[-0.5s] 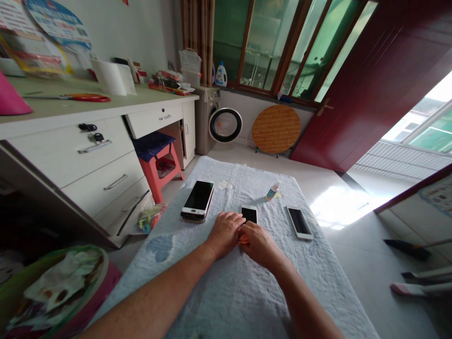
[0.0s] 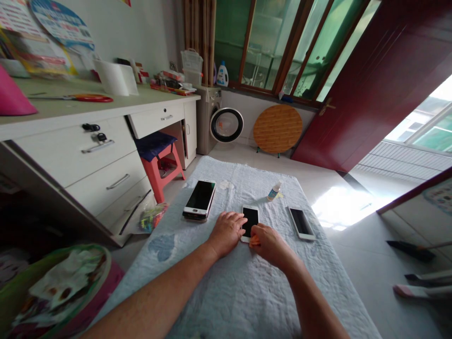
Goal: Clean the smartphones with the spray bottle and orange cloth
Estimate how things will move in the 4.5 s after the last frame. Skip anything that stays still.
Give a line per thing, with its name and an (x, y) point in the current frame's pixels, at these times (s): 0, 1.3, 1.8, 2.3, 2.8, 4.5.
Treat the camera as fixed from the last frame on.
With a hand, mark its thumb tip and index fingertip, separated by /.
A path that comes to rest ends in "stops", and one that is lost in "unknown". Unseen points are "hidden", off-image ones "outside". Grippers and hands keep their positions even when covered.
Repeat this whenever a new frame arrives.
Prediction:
orange cloth: (254, 242) (244, 240) (245, 239) (250, 241) (268, 237) (266, 226)
left hand: (244, 230)/(248, 222) (242, 228)/(248, 221) (243, 229)/(248, 222) (245, 230)/(248, 221) (244, 231)/(249, 221) (254, 247)/(248, 219)
right hand: (256, 243)/(254, 242) (246, 240)/(242, 238) (245, 240)/(242, 238) (252, 241)/(249, 241) (267, 237)/(267, 238) (261, 220)/(264, 223)

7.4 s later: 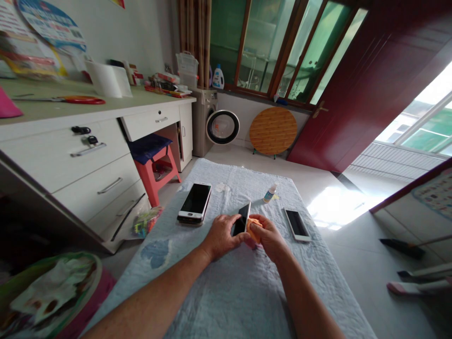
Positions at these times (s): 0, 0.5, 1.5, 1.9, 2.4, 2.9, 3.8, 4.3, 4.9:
white smartphone with rose-gold back: (242, 220) (243, 220) (238, 216) (239, 217) (243, 227) stops
orange cloth: (254, 229) (253, 229) (247, 232) (250, 228) (253, 224) (249, 233) (249, 212) (239, 208) (243, 211)
left hand: (250, 235)/(243, 217) (249, 235)/(243, 216) (238, 225)/(242, 214) (231, 225)/(236, 213) (237, 236)/(240, 216) (245, 250)/(242, 227) stops
right hand: (251, 224)/(249, 220) (249, 224)/(248, 220) (241, 228)/(241, 225) (245, 225)/(245, 224) (249, 226)/(249, 219) (247, 238)/(245, 236) (251, 211)/(248, 211) (239, 207)/(237, 210) (245, 208)/(241, 209)

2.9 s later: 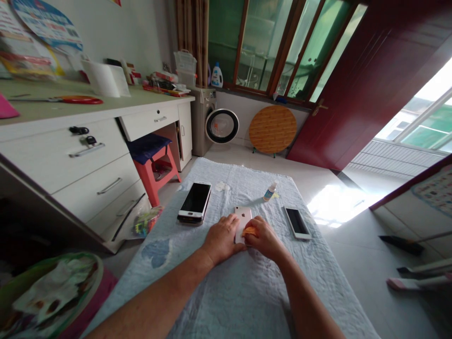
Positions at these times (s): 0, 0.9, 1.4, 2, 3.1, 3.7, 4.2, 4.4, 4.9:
orange cloth: (249, 232) (249, 210) (239, 207) (243, 210) (235, 208) (245, 209) (251, 212) (252, 213) (246, 207)
right hand: (248, 237)/(245, 234) (251, 210)/(248, 210) (239, 206)/(237, 209) (245, 206)/(241, 208) (235, 207)/(232, 210) (247, 207)/(245, 207) (252, 213)/(251, 213) (252, 214)/(251, 215) (249, 206)/(245, 205)

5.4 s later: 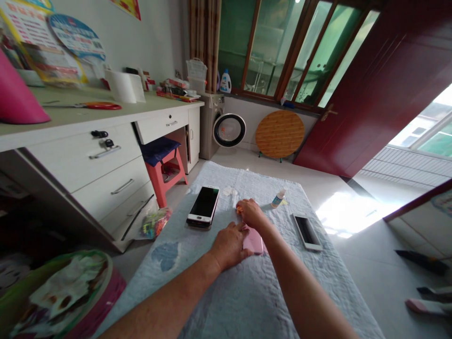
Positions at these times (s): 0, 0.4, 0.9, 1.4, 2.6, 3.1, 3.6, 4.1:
orange cloth: (239, 209) (240, 216) (254, 220) (258, 223) (254, 221) (253, 234) (252, 222) (250, 214)
left hand: (252, 253)/(250, 233) (252, 252)/(251, 233) (255, 253)/(253, 233) (257, 239)/(251, 232) (256, 260)/(249, 228) (257, 252)/(248, 233) stops
right hand: (241, 210)/(237, 211) (241, 218)/(237, 220) (252, 221)/(249, 218) (252, 224)/(256, 225) (253, 223)/(249, 224) (254, 236)/(248, 239) (254, 225)/(249, 227) (251, 213)/(247, 213)

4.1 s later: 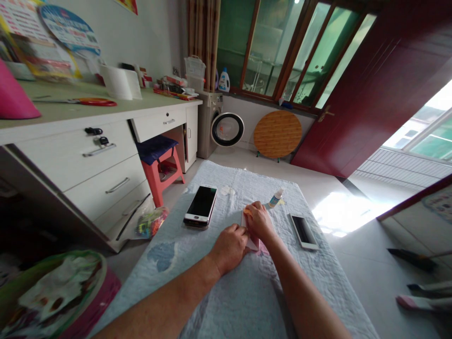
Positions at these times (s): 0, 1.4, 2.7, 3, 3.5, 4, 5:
orange cloth: (247, 214) (241, 218) (255, 211) (259, 213) (263, 227) (264, 245) (254, 217)
left hand: (255, 248)/(250, 241) (251, 247)/(250, 247) stops
right hand: (248, 212)/(245, 212) (241, 219)/(238, 223) (257, 210)/(252, 210) (264, 214)/(256, 211) (264, 229)/(257, 228) (262, 246)/(259, 248) (255, 216)/(253, 217)

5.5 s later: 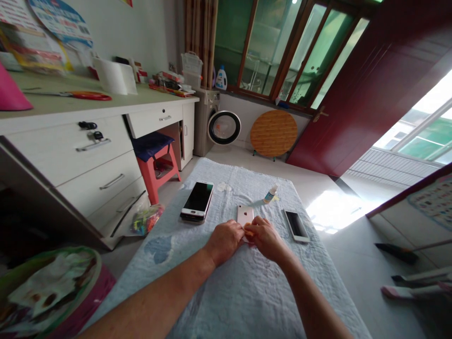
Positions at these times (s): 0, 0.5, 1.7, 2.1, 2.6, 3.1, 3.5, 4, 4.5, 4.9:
orange cloth: (249, 234) (247, 211) (240, 207) (239, 220) (238, 214) (249, 210) (241, 224) (246, 227) (255, 218) (253, 220)
left hand: (250, 241)/(245, 239) (245, 239)/(241, 242) (244, 239)/(239, 240) (246, 240)/(241, 238) (247, 240)/(240, 239) (241, 239)/(238, 241) (245, 239)/(238, 235) (242, 240)/(241, 231) (241, 233)/(239, 229) (242, 233)/(240, 230)
right hand: (248, 232)/(248, 239) (249, 209)/(247, 213) (241, 206)/(239, 208) (239, 220)/(236, 225) (239, 215)/(237, 218) (249, 210)/(248, 213) (240, 225)/(238, 230) (246, 227)/(244, 232) (257, 219)/(252, 220) (254, 220)/(251, 224)

